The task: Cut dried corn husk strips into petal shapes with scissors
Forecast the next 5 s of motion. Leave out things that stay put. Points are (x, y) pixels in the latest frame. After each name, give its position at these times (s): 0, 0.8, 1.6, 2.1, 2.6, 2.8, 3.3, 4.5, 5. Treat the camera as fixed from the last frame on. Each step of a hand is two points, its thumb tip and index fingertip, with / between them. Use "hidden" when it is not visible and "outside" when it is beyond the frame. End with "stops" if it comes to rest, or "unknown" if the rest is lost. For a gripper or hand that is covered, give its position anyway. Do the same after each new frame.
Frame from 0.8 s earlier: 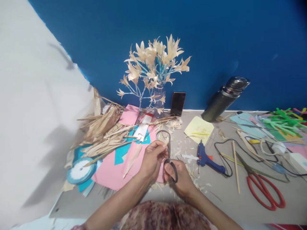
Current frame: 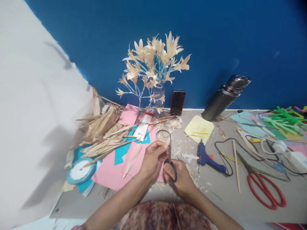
black-handled scissors: (170, 160) (177, 154) (191, 154) (192, 153) (190, 157) (191, 153) (192, 152) (178, 152) (182, 150)
small corn husk piece: (166, 145) (167, 152) (175, 162) (177, 161) (174, 124) hidden hidden hidden hidden
left hand: (168, 147)/(165, 149) (169, 149)/(166, 151) (175, 164)/(171, 165) (177, 164)/(174, 165) (175, 123)/(175, 123) (168, 122)/(168, 123) (138, 160)/(139, 163) (166, 162)/(162, 163) (166, 167)/(161, 167)
right hand: (163, 166)/(167, 179) (168, 159)/(170, 164) (181, 160)/(180, 157) (181, 159)/(181, 158) (179, 161)/(180, 165) (182, 158)/(182, 163) (183, 155)/(186, 161) (166, 160)/(168, 156) (175, 160)/(175, 157)

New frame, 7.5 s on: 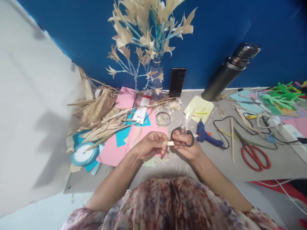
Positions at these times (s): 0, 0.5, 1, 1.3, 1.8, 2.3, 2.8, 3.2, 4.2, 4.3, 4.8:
black-handled scissors: (184, 131) (185, 131) (183, 133) (182, 134) (185, 130) (180, 132) (169, 139) (164, 144) stops
small corn husk piece: (170, 143) (169, 142) (170, 143) (168, 140) (169, 133) (166, 138) (158, 129) (156, 130) stops
left hand: (169, 144)/(166, 146) (168, 144)/(166, 145) (170, 145)/(167, 146) (167, 141)/(164, 142) (168, 136)/(165, 135) (166, 136)/(163, 137) (159, 130)/(157, 131) (158, 131)/(156, 133) (155, 128)/(151, 130) stops
right hand: (178, 138)/(177, 137) (177, 140)/(176, 138) (174, 140)/(175, 138) (172, 139)/(173, 137) (174, 133)/(176, 132) (168, 137)/(170, 137) (165, 143)/(164, 147) (164, 149)/(164, 158) (163, 148)/(163, 159) (162, 150)/(163, 160) (160, 151)/(164, 161)

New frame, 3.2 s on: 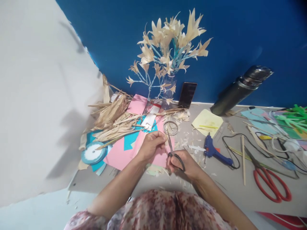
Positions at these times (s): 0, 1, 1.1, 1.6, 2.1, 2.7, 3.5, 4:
black-handled scissors: (172, 153) (172, 154) (171, 154) (170, 154) (170, 153) (170, 153) (176, 150) (191, 145)
small corn husk piece: (165, 138) (164, 136) (164, 137) (164, 137) (165, 137) (165, 137) (165, 138) (176, 147)
left hand: (167, 139)/(164, 141) (164, 136)/(160, 137) (164, 136)/(160, 137) (164, 136)/(160, 137) (165, 135)/(161, 137) (165, 136)/(161, 137) (166, 138)/(162, 138) (175, 148)/(172, 149)
right hand: (171, 159)/(170, 168) (171, 157)/(169, 168) (169, 159)/(169, 170) (167, 160)/(169, 171) (166, 160)/(169, 171) (167, 160)/(171, 171) (168, 154)/(171, 162) (179, 147)/(181, 146)

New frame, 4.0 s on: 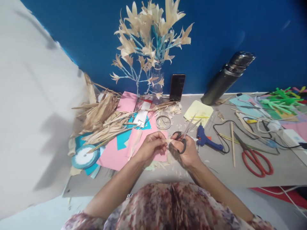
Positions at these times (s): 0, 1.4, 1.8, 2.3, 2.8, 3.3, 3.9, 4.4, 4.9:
black-handled scissors: (182, 137) (163, 147) (163, 147) (163, 147) (163, 148) (163, 148) (163, 148) (182, 135) (183, 138)
small corn husk piece: (168, 141) (160, 131) (160, 131) (160, 130) (159, 130) (160, 130) (158, 130) (169, 140) (172, 148)
left hand: (167, 142)/(164, 143) (161, 133)/(158, 137) (161, 133)/(158, 137) (161, 132)/(158, 137) (160, 133)/(158, 137) (160, 132)/(157, 136) (159, 132)/(157, 137) (170, 141)/(166, 145) (172, 148)/(169, 151)
right hand: (171, 141)/(173, 139) (156, 152)/(161, 160) (156, 153)/(161, 160) (155, 154)/(161, 160) (156, 154)/(162, 159) (157, 153)/(163, 161) (157, 153)/(163, 164) (169, 140)/(172, 139) (175, 145)/(175, 144)

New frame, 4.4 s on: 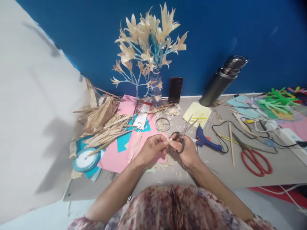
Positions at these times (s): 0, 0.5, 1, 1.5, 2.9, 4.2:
black-handled scissors: (181, 136) (182, 139) (182, 140) (182, 139) (168, 138) (166, 143)
small corn husk piece: (169, 141) (172, 149) (170, 151) (171, 150) (161, 129) (160, 129)
left hand: (169, 142)/(166, 146) (171, 149)/(168, 152) (173, 152)/(169, 153) (172, 151)/(169, 153) (165, 133)/(160, 134) (162, 132)/(158, 134)
right hand: (169, 141)/(172, 140) (174, 146)/(175, 145) (172, 148)/(175, 147) (173, 148)/(173, 145) (166, 143)/(163, 149) (164, 147)/(164, 154)

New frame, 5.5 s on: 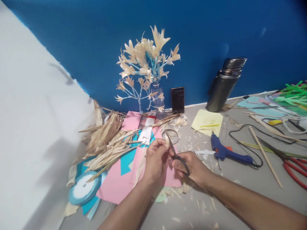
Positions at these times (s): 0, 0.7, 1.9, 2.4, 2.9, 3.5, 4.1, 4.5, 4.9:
black-handled scissors: (176, 156) (189, 144) (194, 140) (192, 141) (193, 140) (200, 132) (185, 148) (183, 150) (176, 162)
small corn husk piece: (167, 141) (179, 152) (183, 149) (182, 153) (183, 153) (178, 142) hidden hidden hidden
left hand: (171, 144)/(166, 147) (181, 155)/(178, 158) (180, 151)/(181, 154) (184, 154)/(180, 158) (184, 156)/(180, 158) (181, 142)/(175, 142) (182, 118)/(179, 117) (181, 145)/(186, 147) (176, 156)/(177, 162)
right hand: (172, 162)/(180, 172) (178, 153)/(179, 148) (185, 147)/(184, 144) (185, 148)/(183, 147) (186, 149)/(184, 146) (192, 136)/(190, 141) (179, 162)/(179, 161) (178, 159)/(181, 168) (172, 181)/(176, 176)

